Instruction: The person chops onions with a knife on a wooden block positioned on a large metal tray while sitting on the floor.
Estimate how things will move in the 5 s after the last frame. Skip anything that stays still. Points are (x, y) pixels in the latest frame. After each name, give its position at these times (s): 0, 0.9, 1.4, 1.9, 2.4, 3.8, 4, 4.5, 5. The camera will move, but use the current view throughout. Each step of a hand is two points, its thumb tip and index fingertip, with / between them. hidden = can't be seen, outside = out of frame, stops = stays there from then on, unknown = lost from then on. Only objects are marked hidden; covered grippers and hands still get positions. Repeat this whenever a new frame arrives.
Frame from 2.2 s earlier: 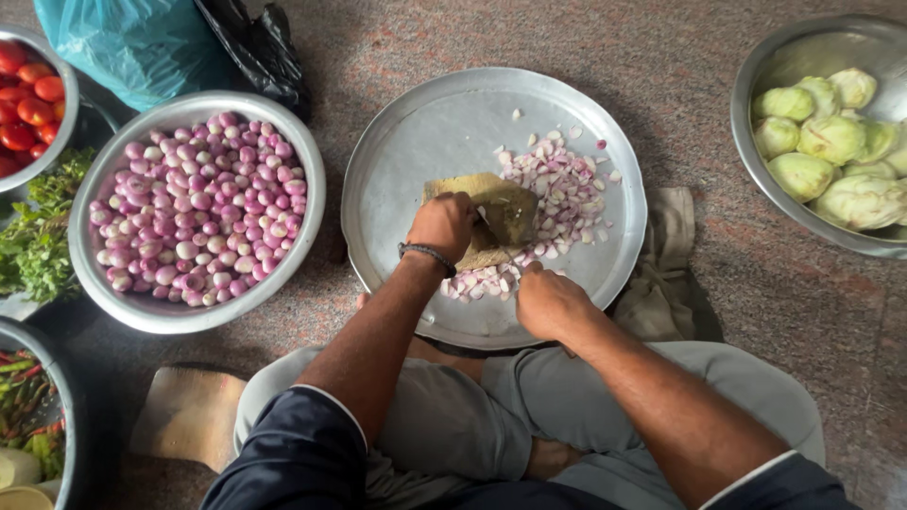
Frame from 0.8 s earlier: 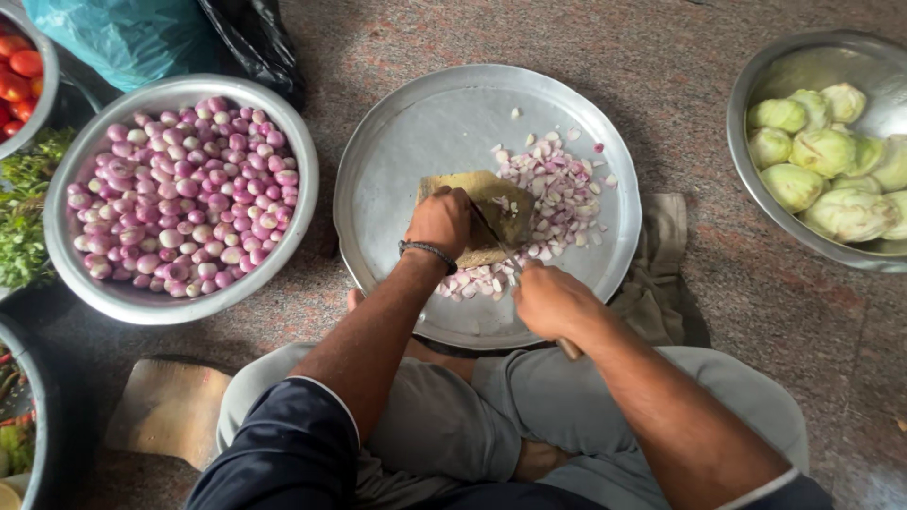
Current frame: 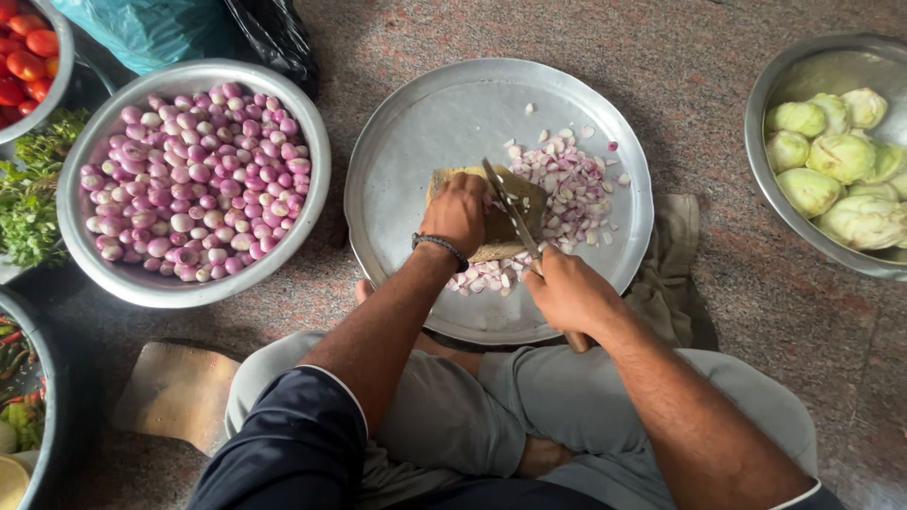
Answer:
knife with wooden handle: (529, 244) (506, 262) (527, 241) (538, 246) (531, 227) (515, 253) (518, 260) (503, 256) (501, 261)
left hand: (478, 204)/(479, 192) (442, 190)/(432, 188) (224, 221)/(204, 216) (269, 209)/(226, 205) (475, 193)/(467, 193) (470, 205)/(468, 198) (469, 207)/(469, 200) stops
right hand: (526, 271)/(546, 268) (508, 292)/(529, 294) (527, 273)/(547, 282) (534, 273)/(549, 285) (530, 253)/(548, 249) (511, 275)/(526, 287) (518, 284)/(537, 274) (515, 288)/(525, 274) (513, 295)/(522, 282)

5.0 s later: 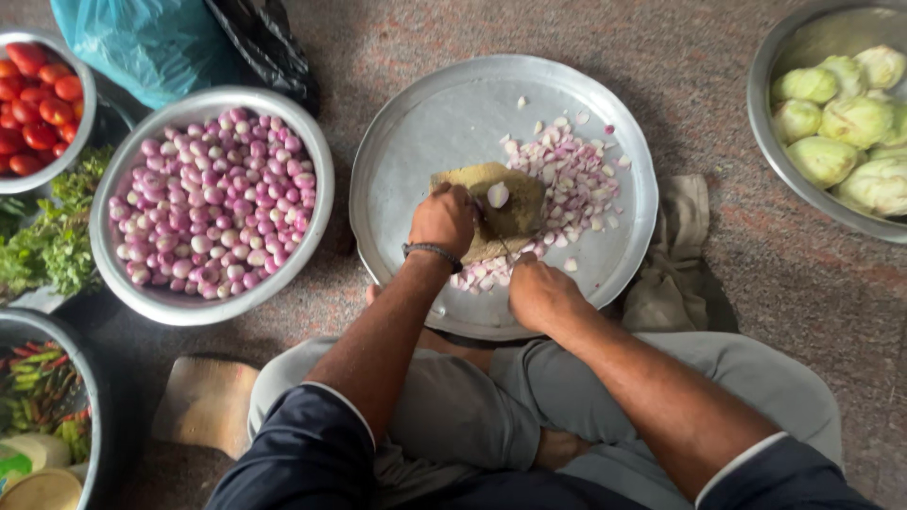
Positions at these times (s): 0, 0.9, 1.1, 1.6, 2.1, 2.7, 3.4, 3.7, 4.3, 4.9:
knife with wooden handle: (506, 254) (503, 250) (508, 246) (505, 254) (502, 259) (515, 255) (504, 254) (510, 254) (495, 251) (539, 237)
small peeled purple onion: (473, 204) (469, 197) (471, 194) (468, 195) (464, 197) (475, 195) (470, 194) (485, 192) (490, 189) (474, 198)
left hand: (474, 203)/(468, 201) (464, 197)/(458, 196) (463, 196)/(462, 198) (461, 196)/(459, 196) (454, 199)/(454, 202) (463, 207)/(462, 198) (456, 202)/(458, 198) (445, 163)/(445, 161) (491, 166)/(494, 163) (473, 194)/(476, 180)
right hand: (520, 287)/(529, 274) (520, 280)/(532, 264) (528, 283)/(536, 265) (514, 280)/(533, 272) (507, 279)/(527, 273) (518, 284)/(537, 284) (505, 277)/(522, 282) (519, 275)/(528, 265) (498, 273)/(512, 290) (540, 260)/(557, 255)

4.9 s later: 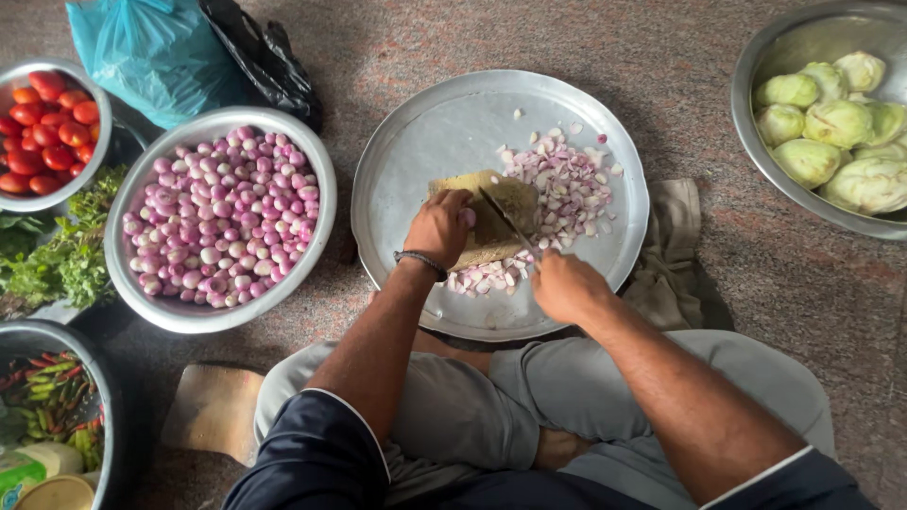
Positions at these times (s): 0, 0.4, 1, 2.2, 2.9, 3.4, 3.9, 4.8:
knife with wooden handle: (533, 252) (507, 265) (508, 263) (501, 266) (507, 254) (540, 220) (542, 245) (521, 249)
left hand: (466, 213)/(469, 199) (462, 215)/(460, 216) (461, 219)/(461, 218) (452, 215)/(454, 219) (455, 214)/(453, 214) (349, 205)/(349, 204) (197, 285)/(170, 276) (473, 219)/(472, 213)
right hand: (535, 275)/(551, 270) (519, 293)/(533, 279) (521, 295)/(527, 276) (508, 294)/(522, 288) (506, 282)/(524, 277) (535, 247)/(556, 252) (543, 261)/(563, 267) (522, 278)/(537, 271)

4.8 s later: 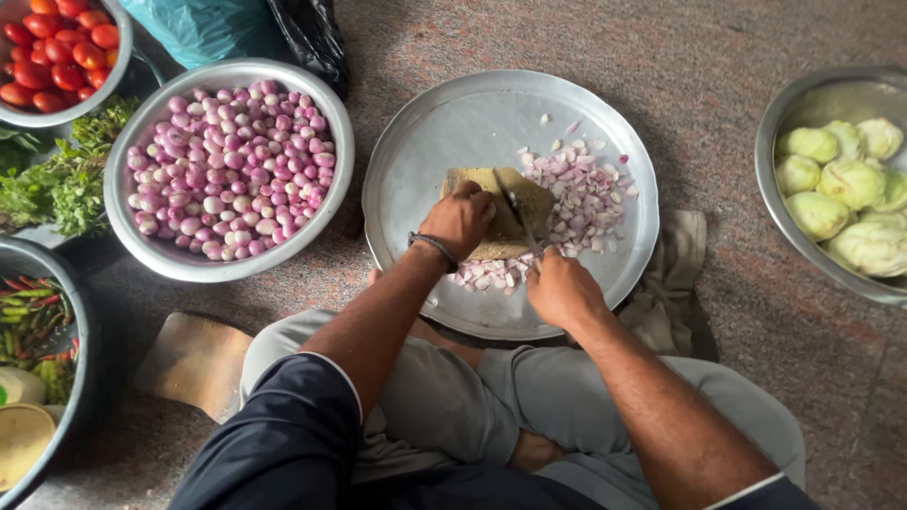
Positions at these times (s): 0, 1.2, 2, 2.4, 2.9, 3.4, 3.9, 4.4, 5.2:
knife with wooden handle: (533, 244) (527, 258) (543, 259) (533, 258) (529, 256) (531, 260) (531, 259) (547, 249) (532, 264)
small peeled purple onion: (485, 204) (497, 208) (508, 203) (505, 206) (507, 203) (501, 204) (501, 204) (510, 197) (511, 201)
right hand: (529, 272)/(544, 267) (540, 288)/(552, 278) (534, 284)/(542, 297) (542, 288)/(554, 282) (530, 288)/(547, 282) (537, 293)/(551, 298) (545, 288)/(556, 277) (541, 278)/(553, 291) (528, 284)/(543, 300)

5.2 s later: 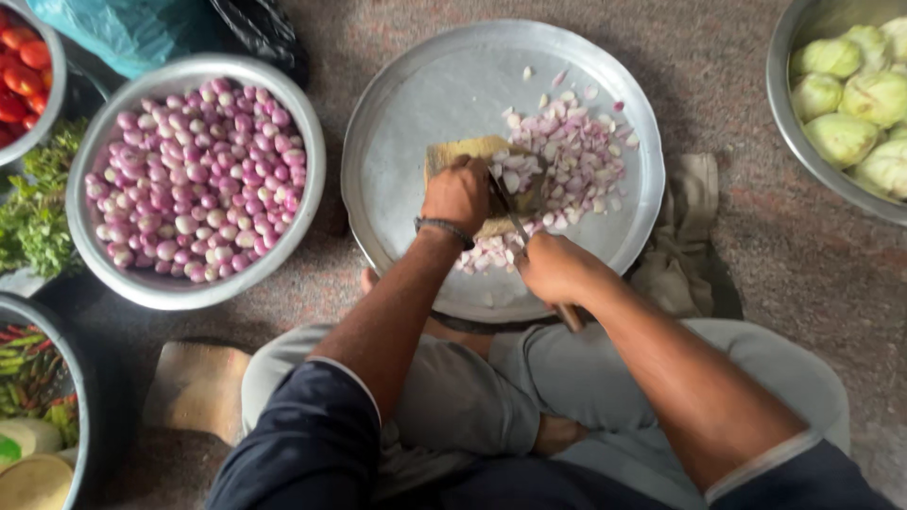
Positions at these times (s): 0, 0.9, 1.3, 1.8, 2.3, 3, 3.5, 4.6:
knife with wooden handle: (522, 237) (572, 203) (547, 194) (523, 217) (510, 237) (565, 206) (544, 199) (504, 228)
small peeled purple onion: hidden hidden hidden hidden hidden hidden (434, 156) (471, 181)
left hand: (481, 183)/(480, 183) (249, 180)/(238, 172) (118, 247)/(112, 243) (220, 238)/(187, 231) (213, 242)/(198, 233) (230, 230)/(202, 229) (423, 168)/(437, 137) (466, 182)/(464, 180)
right hand: (519, 258)/(537, 272) (564, 226)/(579, 227) (542, 219)/(570, 230) (522, 242)/(545, 247) (511, 257)/(532, 260) (560, 224)/(573, 238) (543, 219)/(556, 229) (504, 248)/(523, 242)

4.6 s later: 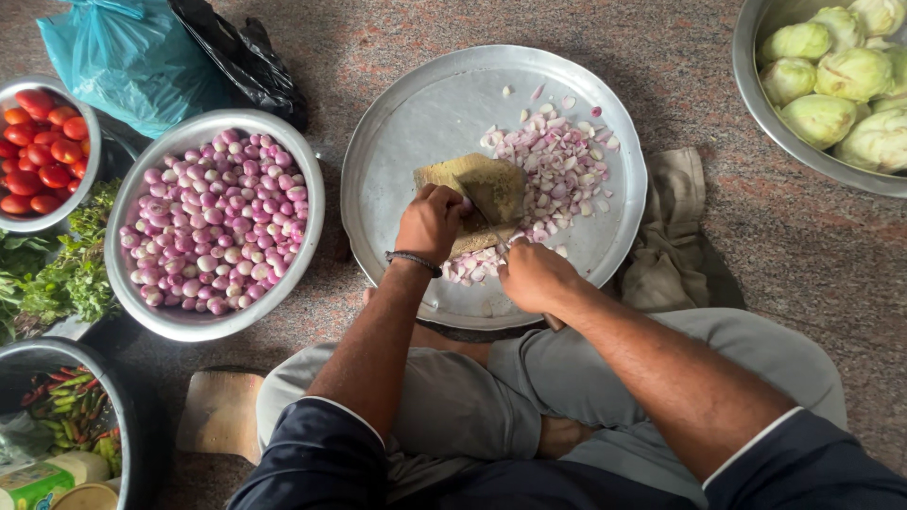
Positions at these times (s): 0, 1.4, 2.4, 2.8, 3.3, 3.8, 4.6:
knife with wooden handle: (502, 248) (500, 264) (503, 270) (515, 246) (524, 229) (524, 228) (514, 228)
left hand: (458, 207)/(457, 205) (463, 210)/(459, 208) (448, 208)/(444, 208) (451, 210)/(449, 205) (467, 216)/(462, 204) (453, 195)/(449, 195) (340, 245)/(311, 248)
right hand: (503, 269)/(522, 260) (516, 286)/(523, 274) (501, 295)/(524, 287) (516, 272)/(537, 277) (520, 253)/(542, 261) (519, 252)/(544, 259) (510, 254)/(531, 265)

